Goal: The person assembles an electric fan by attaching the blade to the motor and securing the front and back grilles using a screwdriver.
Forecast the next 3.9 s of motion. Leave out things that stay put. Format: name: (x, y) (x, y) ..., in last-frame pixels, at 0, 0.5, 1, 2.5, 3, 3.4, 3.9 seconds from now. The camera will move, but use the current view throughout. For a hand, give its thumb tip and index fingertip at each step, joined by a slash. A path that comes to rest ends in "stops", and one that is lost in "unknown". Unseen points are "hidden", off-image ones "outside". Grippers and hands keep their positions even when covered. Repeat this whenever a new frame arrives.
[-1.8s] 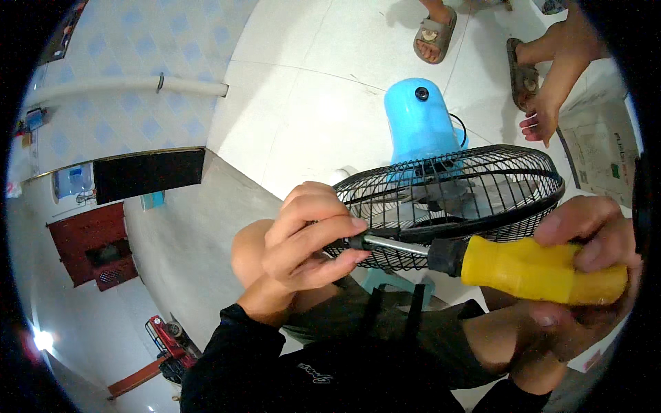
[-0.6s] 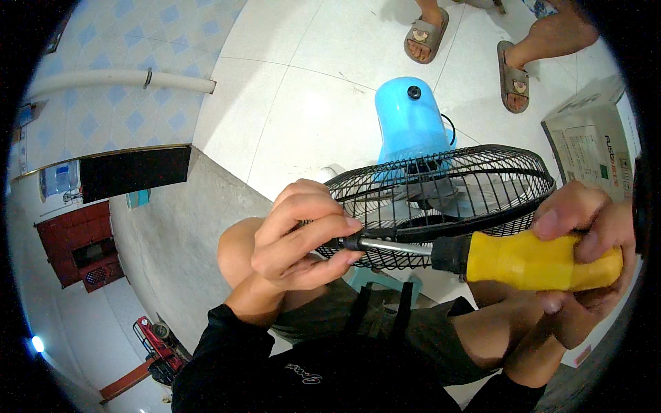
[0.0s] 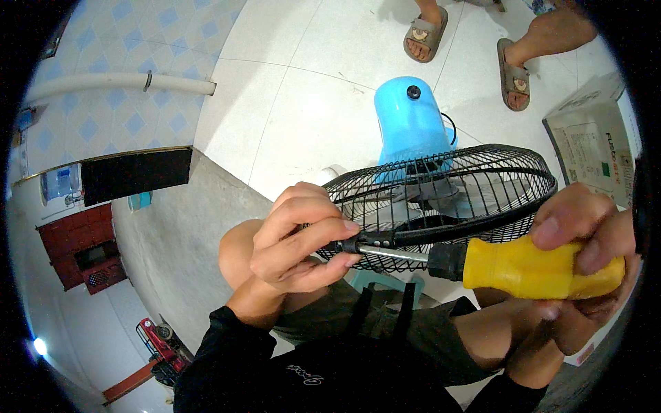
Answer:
yellow-handled screwdriver: (494, 266) (494, 266) (504, 274) (407, 350) (459, 311) (451, 327) (463, 314)
blue electric fan with black grille: (429, 191) (428, 191) (437, 192) (409, 189) (413, 198) stops
left hand: (362, 251)/(354, 220) (361, 252)/(354, 221) (364, 251)/(357, 220) (359, 232)/(352, 205) (360, 229)/(352, 206) stops
right hand: (506, 311)/(583, 268) (498, 310)/(582, 271) (504, 326)/(569, 299) (568, 269)/(587, 184) (578, 214)/(583, 165) (574, 214)/(579, 165) (572, 231)/(579, 158)

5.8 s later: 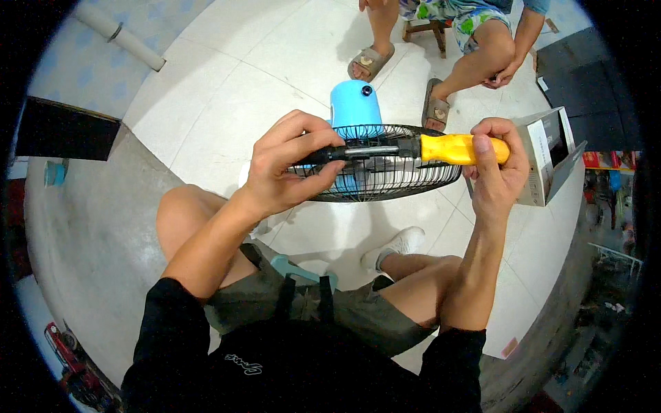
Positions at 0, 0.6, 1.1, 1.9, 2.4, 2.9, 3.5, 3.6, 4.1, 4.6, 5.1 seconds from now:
yellow-handled screwdriver: (430, 149) (500, 173) (386, 240) (354, 230) stops
blue electric fan with black grille: (362, 155) (371, 162) (375, 160) (342, 170) (333, 182) (335, 185) (337, 175) (341, 169) (359, 158) (385, 160) (357, 151)
left hand: (334, 160)/(340, 138) (331, 150)/(335, 132) (289, 170)/(293, 120) (226, 204)/(225, 194) (229, 210)/(229, 200) (232, 210)/(232, 200) (240, 205)/(241, 195) (239, 200)/(240, 191) (246, 182)/(249, 171) (234, 175)/(236, 153) (244, 176)/(246, 162)
right hand: (476, 135)/(478, 122) (537, 158)/(527, 154) (395, 229)/(397, 228) (388, 182)/(388, 176) (385, 180)/(384, 174) (386, 178)/(385, 172) (397, 177)/(394, 172) (397, 177)/(395, 171) (437, 171)/(435, 161) (447, 162)/(443, 154) (437, 185)/(431, 179)

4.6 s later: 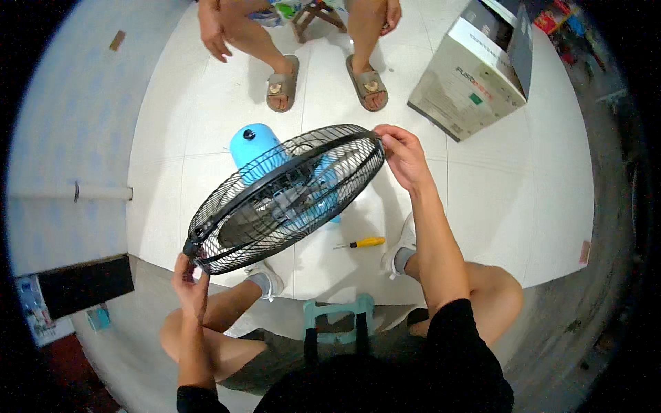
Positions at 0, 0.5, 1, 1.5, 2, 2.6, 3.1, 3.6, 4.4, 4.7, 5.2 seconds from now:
yellow-handled screwdriver: (360, 244) (360, 244) (364, 243) (364, 252) (276, 177) (254, 176) (236, 188) (237, 179) (260, 173) (266, 173) (248, 177)
blue electric fan with black grille: (284, 192) (245, 206) (140, 235) (125, 278) (170, 270) (165, 260) (172, 265) (179, 257) (163, 270) (161, 277) (160, 276)
left hand: (206, 266)/(195, 248) (203, 267)/(196, 257) (214, 251)/(194, 224) (222, 235)/(203, 221) (222, 230)/(207, 214) stops
right hand: (381, 134)/(374, 129) (401, 158)/(393, 156) (373, 242)/(375, 233) (387, 247)/(378, 230) (364, 122)/(348, 86) (320, 128)/(302, 97) (304, 141)/(289, 111) (292, 129)/(280, 93) (297, 119)/(299, 94) (313, 117)/(303, 89) (287, 115)/(285, 96)

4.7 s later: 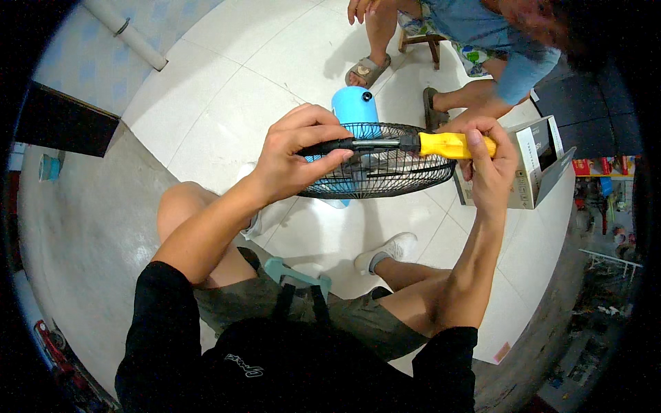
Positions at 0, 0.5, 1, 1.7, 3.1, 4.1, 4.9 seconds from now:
right hand: (467, 139)/(466, 119) (466, 130)/(464, 117) (466, 136)/(467, 120) (474, 130)/(472, 122) (463, 138)/(465, 118) (461, 141)/(462, 120) (464, 123)/(461, 123)

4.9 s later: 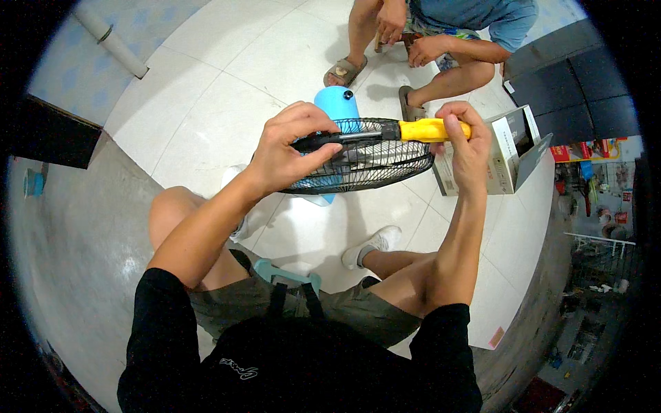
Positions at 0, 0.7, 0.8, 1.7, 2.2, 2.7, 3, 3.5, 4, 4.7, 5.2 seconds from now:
right hand: (440, 112)/(437, 113) (432, 128)/(436, 108) (434, 128)/(439, 107) (439, 122)/(439, 112) (434, 126)/(438, 114) (440, 119)/(440, 114) (435, 126)/(435, 119) (438, 130)/(439, 122) (441, 130)/(440, 117) (436, 118)/(435, 113) (437, 118)/(435, 118)

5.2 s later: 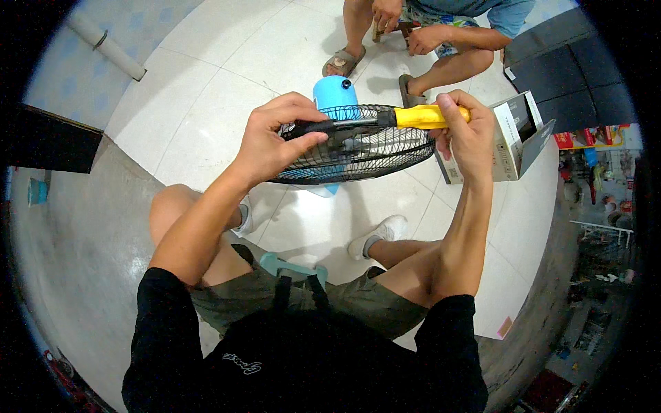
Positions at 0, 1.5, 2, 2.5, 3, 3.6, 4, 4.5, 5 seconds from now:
right hand: (435, 102)/(434, 102) (436, 130)/(439, 100) (443, 101)/(439, 114) (441, 118)/(441, 101) (441, 120)/(440, 101) (438, 118)/(439, 104) (432, 108)/(436, 112) (434, 117)/(436, 111) (437, 122)/(439, 108)

